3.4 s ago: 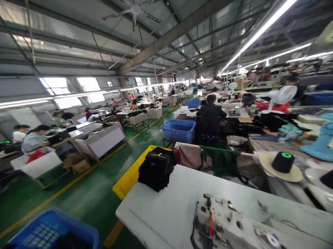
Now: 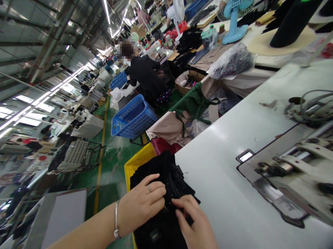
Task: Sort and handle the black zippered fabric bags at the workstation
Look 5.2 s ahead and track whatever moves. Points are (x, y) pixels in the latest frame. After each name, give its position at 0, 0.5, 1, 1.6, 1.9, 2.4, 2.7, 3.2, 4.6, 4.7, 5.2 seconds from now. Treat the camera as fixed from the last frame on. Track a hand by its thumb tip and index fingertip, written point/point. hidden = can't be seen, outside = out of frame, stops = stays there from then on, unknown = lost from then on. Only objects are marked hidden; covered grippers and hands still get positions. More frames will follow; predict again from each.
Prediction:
left hand: (163, 201)/(161, 205) (164, 201)/(171, 198) (165, 201)/(166, 204) (162, 199)/(173, 190) (158, 206)/(162, 200) (162, 197)/(162, 198) (151, 199)/(165, 192) (147, 200)/(163, 194) (150, 202)/(168, 194) (150, 200)/(168, 195) (150, 204)/(175, 193)
right hand: (179, 212)/(171, 205) (177, 217)/(169, 209) (178, 212)/(172, 199) (178, 206)/(171, 195) (179, 202)/(175, 187) (179, 205)/(172, 191) (179, 203)/(173, 190) (179, 203)/(172, 195) (181, 208)/(173, 201) (181, 209)/(173, 202) (182, 212)/(173, 201)

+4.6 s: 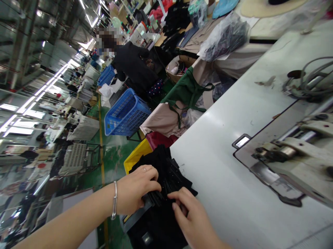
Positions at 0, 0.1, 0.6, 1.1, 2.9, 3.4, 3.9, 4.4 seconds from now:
stack of black zippered fabric bags: (159, 201) (159, 201) (159, 201) (158, 201) (138, 218) outside (269, 212) (269, 209)
left hand: (141, 205)/(160, 194) (140, 203)/(159, 195) (140, 207)/(167, 192) (142, 206)/(164, 198) (109, 245)/(124, 226) unknown
right hand: (175, 206)/(166, 200) (176, 206)/(166, 201) (177, 209)/(167, 199) (177, 210)/(168, 204) outside/(129, 213) unknown

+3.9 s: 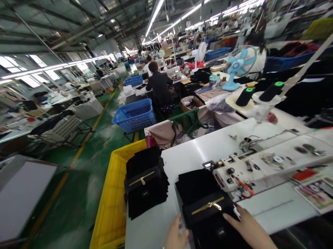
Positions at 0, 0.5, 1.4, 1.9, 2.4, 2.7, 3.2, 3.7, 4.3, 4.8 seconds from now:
left hand: (184, 230)/(183, 214) (148, 172)/(157, 171) (150, 170)/(159, 168) (154, 168)/(151, 172) (154, 170)/(158, 171) (155, 169)/(153, 173) (156, 169)/(156, 172) (155, 171)/(154, 173) (152, 169)/(157, 171) (152, 168)/(155, 171)
right hand: (229, 214)/(231, 205) (160, 183)/(160, 176) (157, 179)/(158, 174) (159, 177)/(157, 173) (158, 178)/(157, 175) (158, 180)/(157, 177) (159, 179)/(156, 178) (159, 178)/(156, 178) (160, 178)/(156, 174) (162, 172)/(163, 169)

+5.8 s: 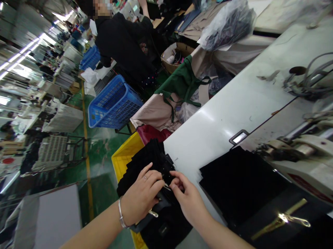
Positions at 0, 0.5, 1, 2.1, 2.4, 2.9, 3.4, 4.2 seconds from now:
stack of black zippered fabric bags: (153, 196) (153, 195) (153, 194) (154, 192) (153, 191) (153, 189) (152, 184) (151, 179)
left hand: (153, 198)/(167, 184) (154, 200)/(162, 183) (150, 205)/(166, 175) (153, 209)/(167, 174) (155, 209)/(165, 175) (157, 208)/(166, 174) (163, 192)/(164, 161) (160, 185)/(162, 162)
right hand: (172, 184)/(169, 175) (173, 188)/(165, 187) (173, 183)/(167, 180) (173, 183)/(167, 179) (173, 181)/(169, 175) (173, 178)/(167, 178) (170, 171)/(168, 167) (170, 172)/(165, 169)

